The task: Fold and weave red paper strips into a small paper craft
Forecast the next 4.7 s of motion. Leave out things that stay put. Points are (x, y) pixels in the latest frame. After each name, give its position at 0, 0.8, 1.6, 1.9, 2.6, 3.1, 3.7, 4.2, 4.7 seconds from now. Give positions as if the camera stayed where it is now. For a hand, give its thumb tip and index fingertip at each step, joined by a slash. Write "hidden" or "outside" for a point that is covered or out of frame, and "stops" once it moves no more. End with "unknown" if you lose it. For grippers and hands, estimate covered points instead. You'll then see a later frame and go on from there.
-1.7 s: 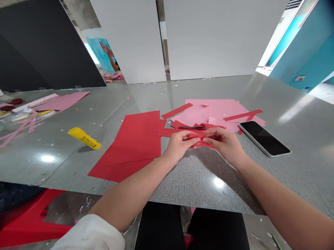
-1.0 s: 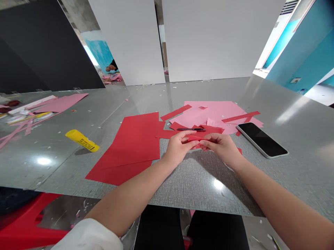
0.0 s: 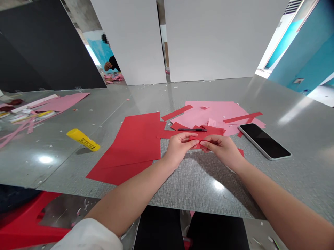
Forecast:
right hand: (201, 142)/(201, 145) (203, 140)/(204, 142) (203, 139)/(204, 142) (201, 140)/(202, 144) (203, 140)/(201, 135) (203, 140)/(204, 142) stops

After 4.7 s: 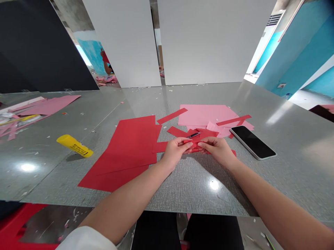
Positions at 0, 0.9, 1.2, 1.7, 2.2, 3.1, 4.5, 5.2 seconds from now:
left hand: (193, 143)/(193, 141) (192, 142)/(192, 140) (193, 143)/(192, 140) (197, 147)/(197, 148) (197, 148)/(197, 150) (195, 147)/(192, 132) (194, 147)/(191, 133) (183, 141)/(187, 128)
right hand: (199, 143)/(199, 146) (199, 143)/(199, 146) (198, 143)/(201, 148) (197, 145)/(199, 148) (198, 148)/(197, 151) (202, 148)/(202, 150) (204, 144)/(206, 149) (205, 140)/(209, 145)

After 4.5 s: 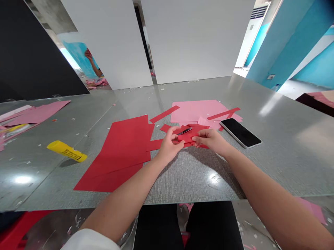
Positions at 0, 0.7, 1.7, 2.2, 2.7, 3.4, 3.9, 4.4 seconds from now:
left hand: (184, 142)/(181, 129) (174, 137)/(176, 125) (182, 140)/(185, 142) (185, 141)/(186, 141) (177, 135)/(179, 134) (184, 142)/(187, 144) (185, 141)/(187, 140) (177, 136)/(178, 136)
right hand: (193, 138)/(196, 143) (195, 135)/(199, 139) (193, 140)/(193, 141) (188, 140)/(188, 143) (195, 133)/(196, 136) (197, 141)/(198, 142) (190, 141)/(188, 143) (196, 135)/(196, 138)

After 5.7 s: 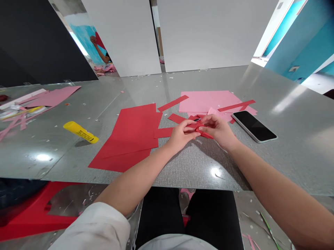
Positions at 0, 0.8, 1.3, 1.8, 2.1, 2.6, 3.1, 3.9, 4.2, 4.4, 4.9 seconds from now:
left hand: (201, 134)/(197, 124) (195, 128)/(195, 125) (196, 128)/(195, 127) (195, 129)/(194, 127) (196, 128)/(195, 128) (196, 127)/(197, 129) (197, 130)/(197, 129) (194, 127)/(193, 126) stops

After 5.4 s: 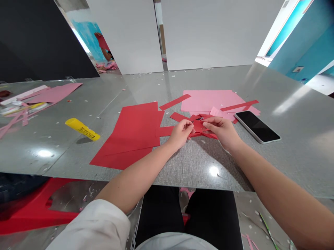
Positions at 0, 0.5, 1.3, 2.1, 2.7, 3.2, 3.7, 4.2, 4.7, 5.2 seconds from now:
folded red paper strip: (198, 127) (198, 130) (197, 131) (197, 132) (197, 133) (197, 133) (197, 133) stops
left hand: (193, 126)/(193, 127) (196, 123)/(197, 124) (196, 127)/(199, 127) (196, 127)/(197, 127) (196, 129)/(198, 128) (195, 129)/(198, 125) (194, 129)/(196, 120) (195, 132)/(197, 124) (192, 125)/(196, 121) (196, 135)/(197, 125)
right hand: (203, 124)/(203, 123) (199, 128)/(202, 130) (204, 129)/(199, 130) (198, 130)/(197, 129) (198, 131)/(198, 131) (198, 132)/(200, 134) (198, 132)/(200, 134) (198, 134)/(200, 138) stops

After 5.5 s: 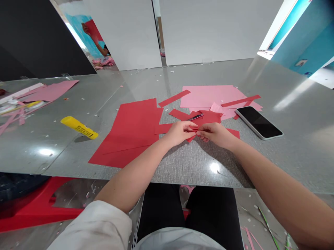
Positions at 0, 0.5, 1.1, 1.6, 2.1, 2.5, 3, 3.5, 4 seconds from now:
folded red paper strip: (196, 133) (196, 132) (197, 132) (198, 131) (197, 130) (196, 129) (198, 126) (198, 126) (201, 126)
left hand: (196, 133)/(198, 128) (197, 132)/(198, 132) (196, 130)/(197, 127) (196, 130)/(197, 127) (194, 129)/(194, 130) (193, 128)/(194, 130) (197, 126)/(195, 126) (193, 125)/(195, 124) (192, 128)/(199, 127)
right hand: (198, 133)/(201, 137) (199, 131)/(201, 136) (198, 130)/(199, 132) (201, 129)/(202, 131) (199, 128)/(200, 131) (199, 129)/(198, 130) (200, 124)/(198, 126) (201, 123)/(200, 125) (202, 122)/(200, 124)

